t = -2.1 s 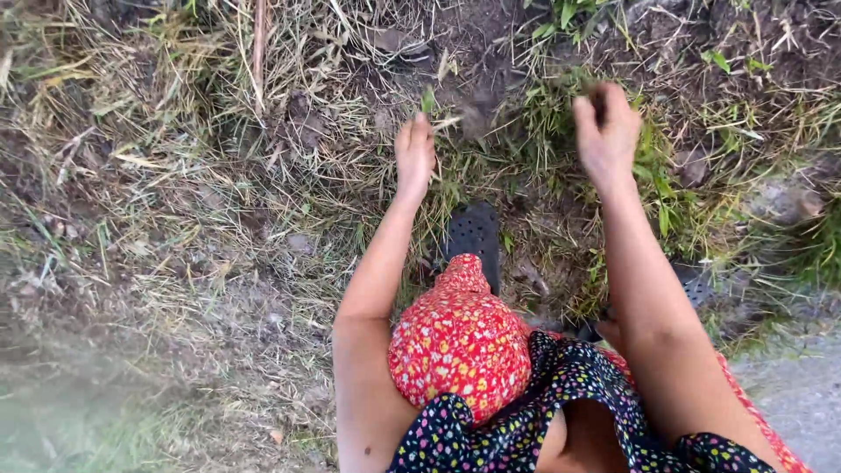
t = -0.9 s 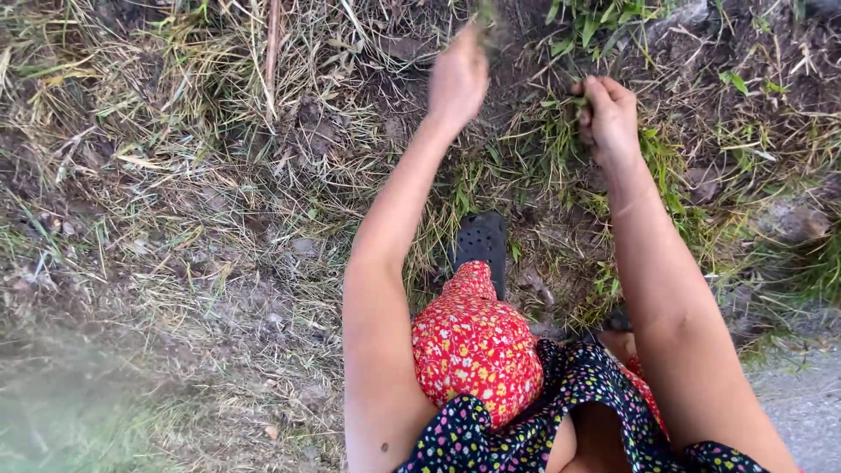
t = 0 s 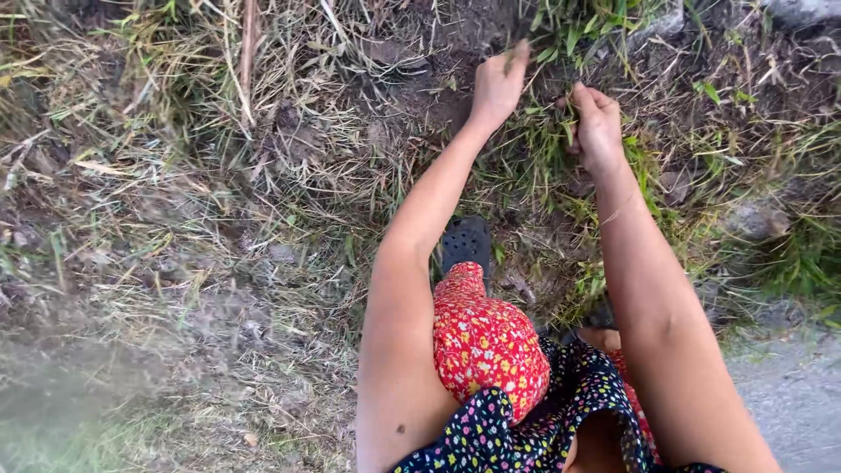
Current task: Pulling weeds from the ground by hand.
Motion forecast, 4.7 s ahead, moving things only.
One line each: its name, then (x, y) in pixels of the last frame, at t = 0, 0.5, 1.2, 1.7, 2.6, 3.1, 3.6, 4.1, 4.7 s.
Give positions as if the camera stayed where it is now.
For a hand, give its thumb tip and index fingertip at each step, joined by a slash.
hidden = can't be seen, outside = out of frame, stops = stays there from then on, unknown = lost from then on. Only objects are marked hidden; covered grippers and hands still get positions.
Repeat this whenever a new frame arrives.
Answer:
bunch of green weeds and grass: (515, 37) (502, 56) (510, 100) (515, 126) (576, 192) (462, 88) (487, 109) (464, 105) (463, 103)
left hand: (527, 53)/(520, 86) (533, 82)/(511, 64) (511, 103)/(523, 91) (512, 138)/(491, 155) (599, 244)/(581, 243) (474, 109)/(476, 114) (517, 140)/(494, 135) (512, 138)/(492, 149) (474, 134)/(471, 136)
right hand: (579, 84)/(561, 104) (580, 87)/(564, 109) (599, 99)/(589, 107) (604, 91)/(593, 106) (603, 230)/(601, 197) (635, 165)/(643, 156) (517, 157)/(533, 158) (503, 157)/(512, 165) (541, 154)/(544, 171)

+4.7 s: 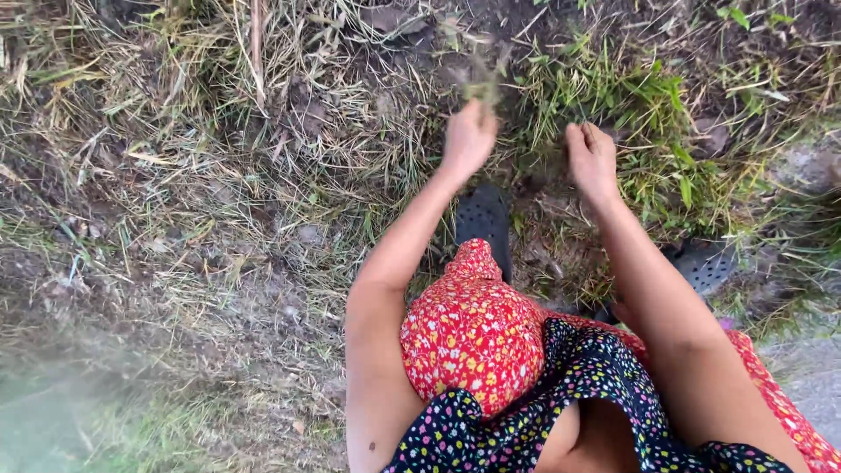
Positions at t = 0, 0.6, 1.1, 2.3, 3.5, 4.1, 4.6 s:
bunch of green weeds and grass: (478, 76) (426, 42) (497, 73) (389, 95) (565, 128) (505, 114) (623, 121)
left hand: (491, 109)/(489, 113) (449, 66)/(453, 86) (520, 130)/(504, 137) (420, 89)/(429, 88) (531, 153)/(554, 141) (512, 139)/(509, 139) (640, 158)/(627, 168)
right hand: (567, 128)/(571, 147) (556, 142)/(573, 142) (571, 123)/(600, 115) (551, 127)/(558, 131) (571, 175)/(589, 162) (666, 131)/(689, 128) (668, 169)/(673, 185)

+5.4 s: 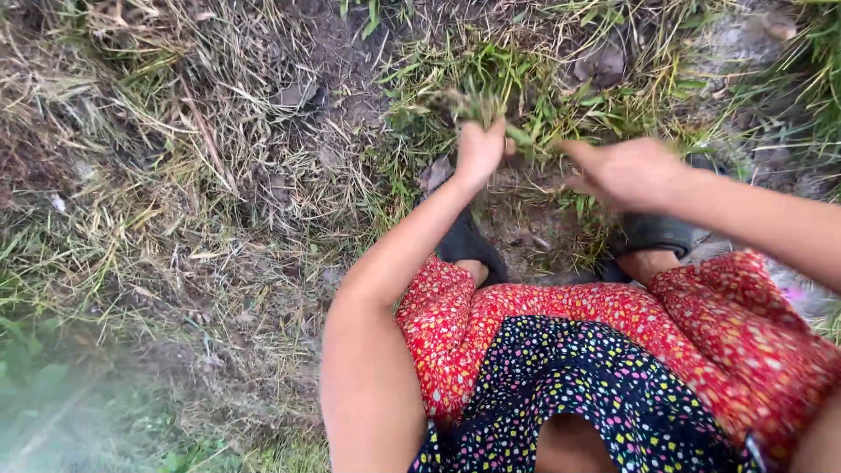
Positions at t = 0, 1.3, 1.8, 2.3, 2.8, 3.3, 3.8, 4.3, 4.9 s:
bunch of green weeds and grass: (476, 108) (537, 86) (574, 69) (591, 70) (559, 79) (634, 28) (622, 46) (496, 82) (585, 62)
left hand: (509, 118)/(507, 137) (561, 92)/(561, 119) (605, 78)/(601, 97) (628, 81)/(623, 103) (596, 98)/(591, 82) (644, 59)/(631, 51) (636, 62)/(634, 64) (536, 80)/(539, 97) (621, 77)/(614, 89)
right hand: (571, 186)/(576, 153) (621, 85)/(640, 63) (662, 64)/(680, 59) (691, 41)/(675, 30) unknown

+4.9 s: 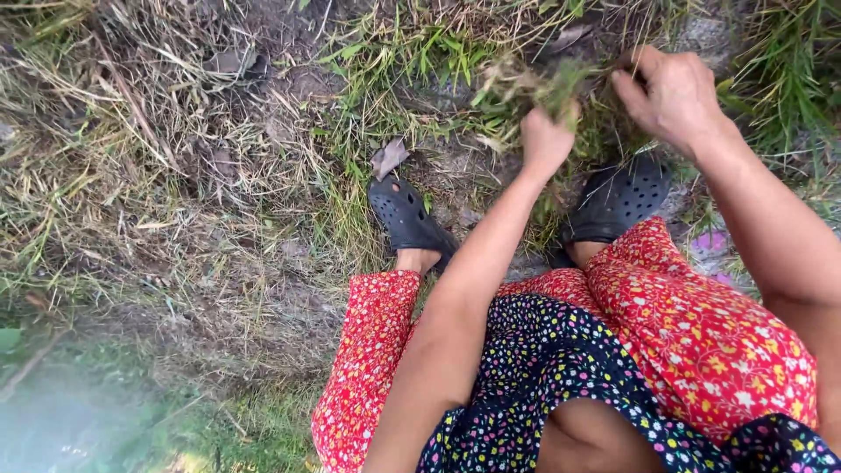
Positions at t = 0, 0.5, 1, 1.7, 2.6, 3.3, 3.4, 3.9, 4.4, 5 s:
bunch of green weeds and grass: (536, 89) (525, 99) (554, 102) (555, 152) (549, 163) (486, 117) (489, 120) (462, 164) (477, 158) (545, 190)
left hand: (570, 109)/(565, 118) (551, 107)/(550, 134) (598, 95)/(593, 121) (594, 147)/(602, 159) (578, 162)/(582, 185) (506, 127)/(498, 134) (508, 129)/(504, 130) (495, 165)/(495, 161) (516, 164)/(517, 179) (551, 220)/(536, 203)
right hand: (619, 77)/(635, 72) (604, 107)/(619, 100) (593, 117)/(609, 127) (605, 167)/(619, 166) (621, 186)/(637, 192) (592, 133)/(612, 140) (593, 134)/(614, 141) (591, 122)/(615, 131) (595, 128)/(620, 139) (595, 122)/(621, 132)

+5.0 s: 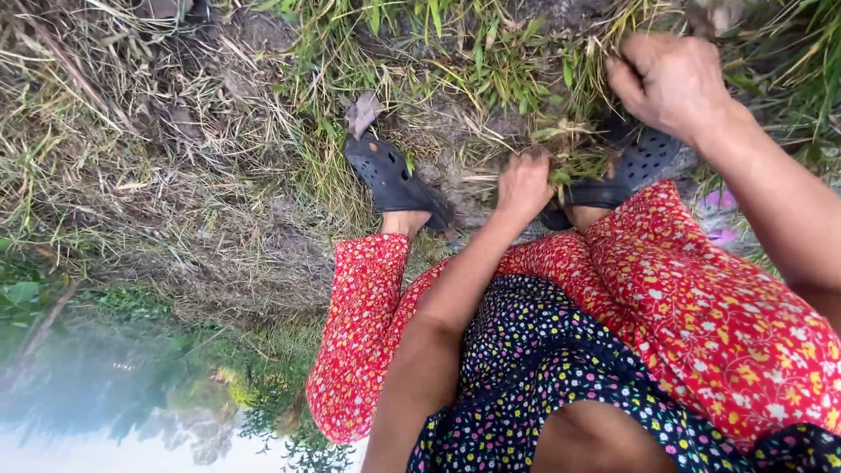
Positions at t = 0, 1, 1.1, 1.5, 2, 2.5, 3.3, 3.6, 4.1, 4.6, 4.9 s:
bunch of green weeds and grass: (552, 142) (521, 141) (520, 141) (543, 125) (535, 145) (540, 113) (363, 69) (361, 58) (374, 42) (298, 63) (322, 70)
small tuft of weeds: hidden hidden hidden hidden hidden hidden hidden hidden (460, 47) (472, 36) (492, 23)
left hand: (556, 177)/(541, 157) (528, 169)/(526, 168) (533, 161)/(528, 164) (554, 160)/(544, 165) (516, 176)/(518, 161) (542, 157)/(539, 147) (346, 104)/(348, 89) (343, 92)/(338, 74) (344, 79)/(346, 67) (317, 99)/(308, 81) (333, 111)/(315, 90)
right hand: (616, 65)/(648, 77) (591, 117)/(588, 107) (586, 115)/(588, 111) (586, 118)/(597, 115) (577, 147)/(574, 140) (568, 144)/(582, 138) (409, 71)/(420, 54) (432, 86)/(453, 70) (441, 68)/(449, 33) (446, 69)/(460, 61) (483, 79)/(499, 56)

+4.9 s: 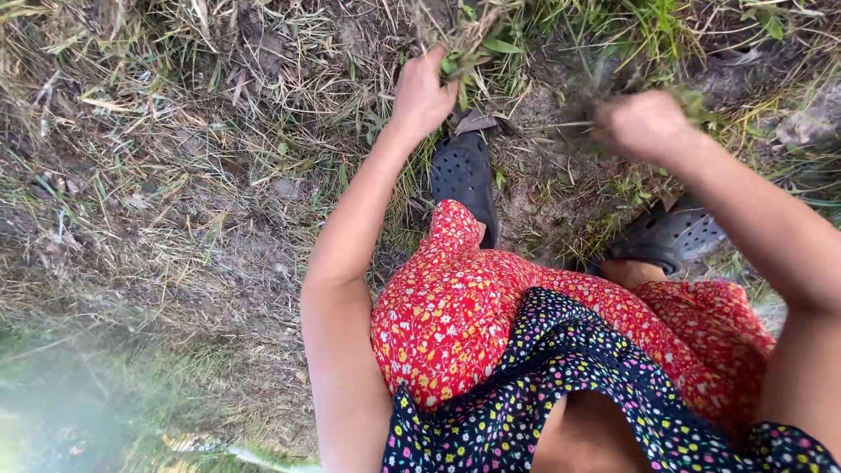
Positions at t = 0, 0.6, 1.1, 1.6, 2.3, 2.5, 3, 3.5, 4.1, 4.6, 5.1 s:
bunch of green weeds and grass: (470, 42) (479, 50) (484, 57) (487, 68) (491, 54) (471, 46) (451, 55) (462, 85) (419, 54) (424, 69) (427, 47)
small tuft of weeds: (618, 99) (621, 117) (643, 136) (726, 171) (543, 121) (526, 120) (526, 116) (527, 139) (498, 137) (472, 114) (466, 118)
left hand: (453, 82)/(448, 53) (463, 82)/(460, 63) (468, 86)/(460, 76) (471, 102)/(467, 81) (485, 83)/(481, 83) (485, 74)/(477, 84) (461, 82)/(454, 80) (479, 120)/(447, 144) (446, 86)/(435, 101) (400, 90)/(396, 94) (441, 75)/(421, 75)
right hand: (586, 134)/(604, 125) (564, 134)/(563, 128) (627, 127)/(639, 150) (710, 196)/(732, 202) (537, 85)/(531, 112) (529, 74)/(520, 96) (530, 95)/(520, 94) (531, 130)/(525, 147) (503, 116)/(499, 126) (462, 105)/(482, 113) (469, 114)/(485, 122)

